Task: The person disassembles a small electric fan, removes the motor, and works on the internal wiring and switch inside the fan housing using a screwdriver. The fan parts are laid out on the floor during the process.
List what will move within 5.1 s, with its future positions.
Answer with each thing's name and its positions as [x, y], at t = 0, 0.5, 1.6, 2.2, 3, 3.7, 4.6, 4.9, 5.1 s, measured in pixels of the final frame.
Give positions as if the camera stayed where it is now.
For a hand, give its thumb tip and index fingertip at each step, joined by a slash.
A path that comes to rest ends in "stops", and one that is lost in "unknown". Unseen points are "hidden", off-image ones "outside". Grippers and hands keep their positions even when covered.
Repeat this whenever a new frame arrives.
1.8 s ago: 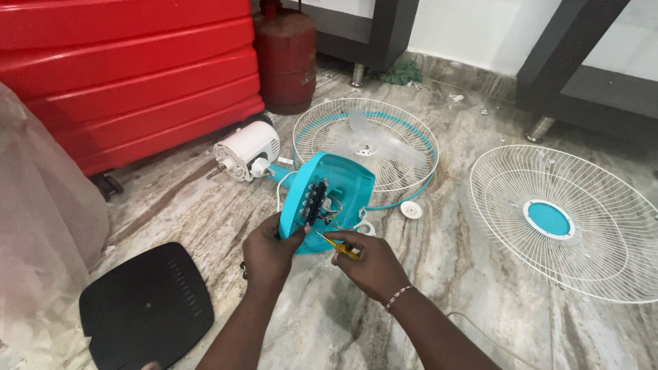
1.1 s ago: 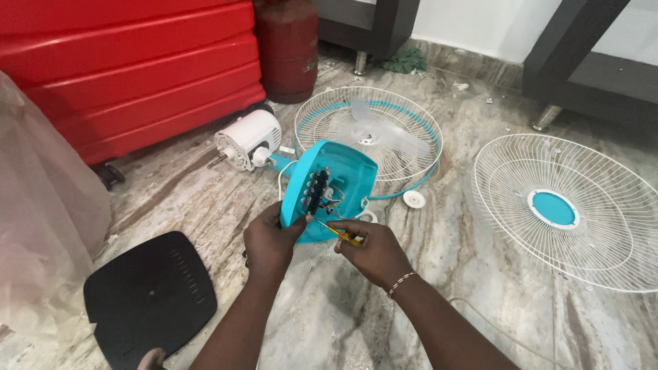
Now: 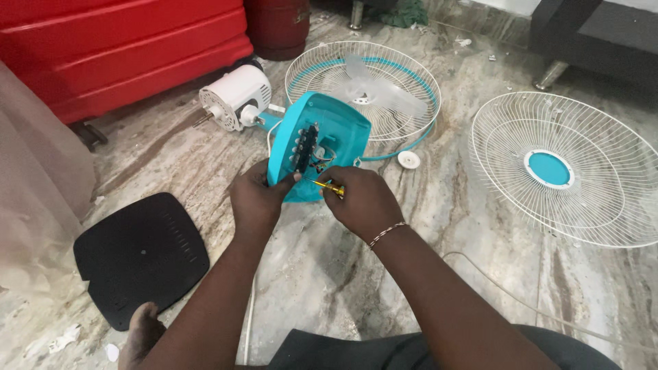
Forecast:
yellow-handled screwdriver: [329, 187] [324, 187] [322, 185] [318, 185] [316, 188] [317, 184] [316, 182] [317, 185] [323, 177]
left hand: [296, 177]/[285, 175] [295, 179]/[285, 176] [285, 164]/[289, 166] [281, 163]/[286, 166] [281, 172]/[285, 174] [282, 171]/[286, 173] [283, 167]/[288, 176] stops
right hand: [322, 191]/[320, 180] [321, 194]/[327, 180] [321, 189]/[324, 191] [317, 187]/[319, 198] [317, 189]/[322, 199] [317, 189]/[323, 186] [319, 190]/[321, 189] [319, 189]/[324, 193] [323, 181]/[327, 179]

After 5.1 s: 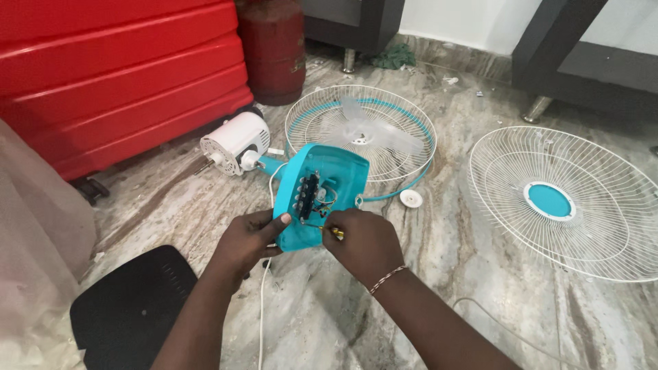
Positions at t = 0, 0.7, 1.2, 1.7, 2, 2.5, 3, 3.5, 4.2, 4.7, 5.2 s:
teal fan base with attached white motor: [320, 194] [320, 196] [320, 196] [320, 196] [319, 199] [314, 200] [315, 202] [314, 203] [309, 204] stops
yellow-handled screwdriver: [327, 229] [327, 235] [318, 234] [316, 235] [312, 239] [303, 242] [308, 245] [310, 245] [299, 246] [305, 241] [300, 247]
left hand: [287, 218]/[291, 225] [289, 219]/[292, 227] [287, 220]/[290, 224] [299, 229]/[289, 238] [293, 233]/[283, 236] [290, 238]/[279, 238] [291, 240]/[279, 241] [293, 238]/[280, 243] [288, 240]/[273, 242] [289, 239]/[274, 240] [284, 242]/[268, 243]
right hand: [326, 233]/[331, 231] [322, 236]/[327, 228] [321, 237]/[325, 245] [321, 241]/[323, 244] [318, 243]/[321, 246] [304, 248]/[311, 252] [309, 248]/[316, 252] [315, 246]/[315, 243] [302, 244]/[301, 247] [314, 250]/[313, 251] [305, 247]/[302, 252]

